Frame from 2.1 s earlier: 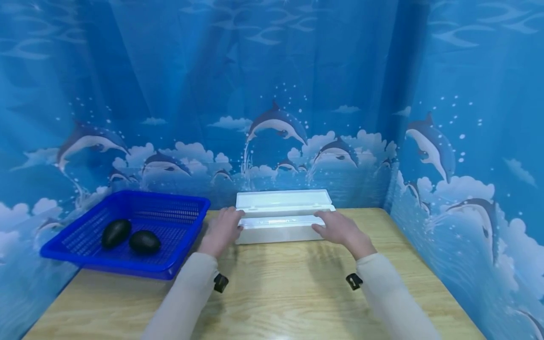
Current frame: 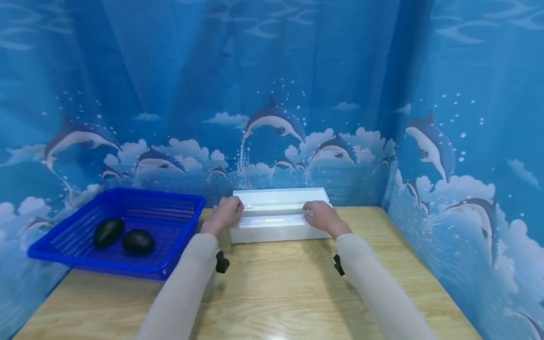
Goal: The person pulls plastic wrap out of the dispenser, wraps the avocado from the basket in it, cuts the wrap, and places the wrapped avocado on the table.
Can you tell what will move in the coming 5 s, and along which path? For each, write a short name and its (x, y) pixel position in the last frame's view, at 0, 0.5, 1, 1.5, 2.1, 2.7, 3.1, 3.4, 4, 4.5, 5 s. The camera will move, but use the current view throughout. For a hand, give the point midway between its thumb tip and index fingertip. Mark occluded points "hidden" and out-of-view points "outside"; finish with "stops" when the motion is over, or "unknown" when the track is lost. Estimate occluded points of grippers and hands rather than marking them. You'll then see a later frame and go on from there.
clear plastic wrap: (276, 218) (276, 217) (276, 213) (278, 209) (279, 205) (280, 201) (279, 198) (279, 195) (280, 190) (281, 187) (282, 184)
left hand: (242, 209) (241, 206) (238, 201) (238, 194) (237, 188) (236, 181) (236, 175) (235, 172) (234, 163) (232, 156) (231, 150)
right hand: (303, 213) (309, 211) (308, 202) (310, 197) (313, 190) (314, 182) (316, 177) (317, 173) (319, 164) (321, 157) (323, 152)

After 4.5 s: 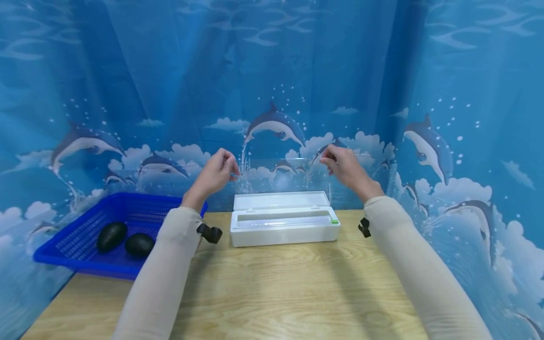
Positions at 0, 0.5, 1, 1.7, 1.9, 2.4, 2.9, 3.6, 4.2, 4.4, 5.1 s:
clear plastic wrap: (281, 190) (283, 187) (283, 184) (284, 183) (285, 185) (287, 192) (288, 218) (288, 247) (288, 265) (288, 268) (287, 273)
left hand: (234, 160) (233, 153) (232, 149) (231, 145) (232, 151) (236, 167) (244, 198) (249, 260) (243, 309) (241, 314) (236, 324)
right hand: (321, 160) (323, 155) (326, 150) (330, 148) (333, 155) (336, 175) (338, 209) (332, 264) (335, 305) (335, 313) (336, 324)

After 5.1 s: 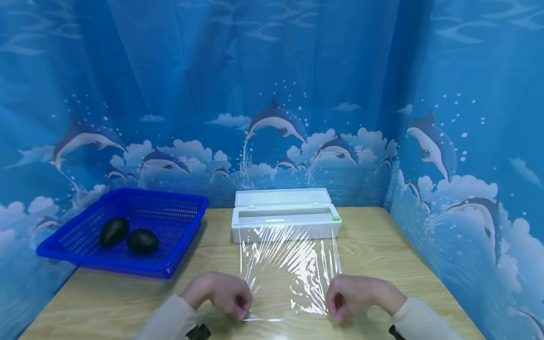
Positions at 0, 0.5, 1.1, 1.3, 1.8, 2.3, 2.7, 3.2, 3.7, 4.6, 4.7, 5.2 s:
left hand: (237, 319) (235, 324) (233, 329) (243, 314) (248, 298) (246, 291) (236, 269) (205, 242) (172, 227) (150, 225) (149, 226) (146, 231)
right hand: (337, 321) (341, 319) (337, 321) (328, 308) (320, 285) (323, 279) (330, 241) (335, 219) (336, 213) stops

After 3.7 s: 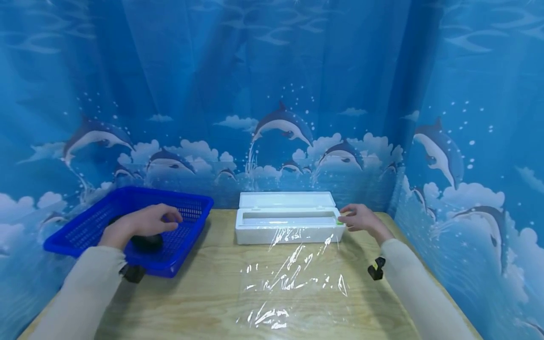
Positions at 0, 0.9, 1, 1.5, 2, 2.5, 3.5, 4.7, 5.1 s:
dark green avocado: (148, 242) (148, 242) (148, 242) (148, 242) (151, 238) (160, 237) (173, 215) (215, 221) (223, 228)
left hand: (178, 226) (156, 223) (155, 225) (151, 229) (149, 231) (159, 231) (173, 210) (216, 217) (224, 225)

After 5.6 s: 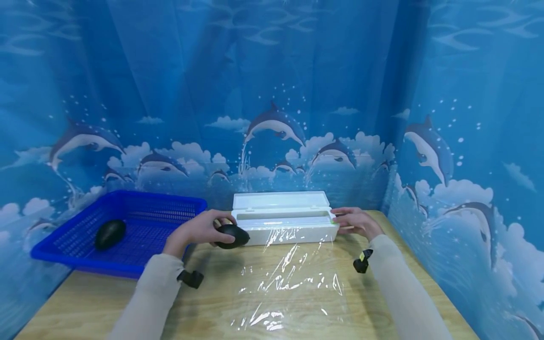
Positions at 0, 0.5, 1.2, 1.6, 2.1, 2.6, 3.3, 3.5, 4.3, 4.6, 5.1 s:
dark green avocado: (232, 236) (258, 246) (288, 265) (293, 267) stops
left hand: (235, 233) (261, 243) (291, 263) (296, 267) (296, 267) (296, 265) (286, 266) (281, 266) (281, 299) (282, 311) (277, 321)
right hand: (332, 216) (332, 216) (332, 217) (332, 217) (332, 216) (332, 216) (332, 216) (331, 215) (317, 227) (312, 237) (307, 240)

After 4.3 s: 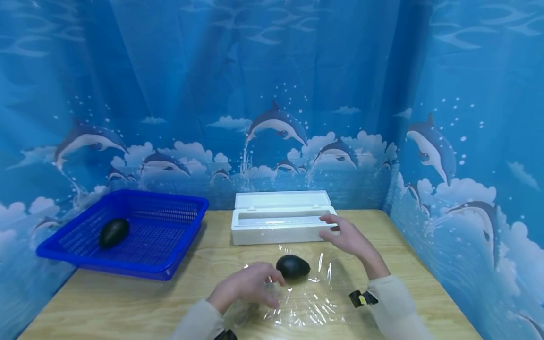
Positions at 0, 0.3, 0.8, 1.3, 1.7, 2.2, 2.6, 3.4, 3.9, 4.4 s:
clear plastic wrap: (289, 280) (289, 280) (289, 280) (289, 280) (289, 281) (289, 279) (288, 275) (288, 273) (288, 268) (289, 263)
left hand: (282, 298) (283, 310) (279, 320) (272, 321) (270, 326) (268, 317) (273, 301) (272, 305) (270, 288) (270, 282)
right hand: (319, 226) (313, 236) (309, 239) (307, 240) (307, 240) (304, 244) (291, 272) (286, 288) (298, 295) (313, 285)

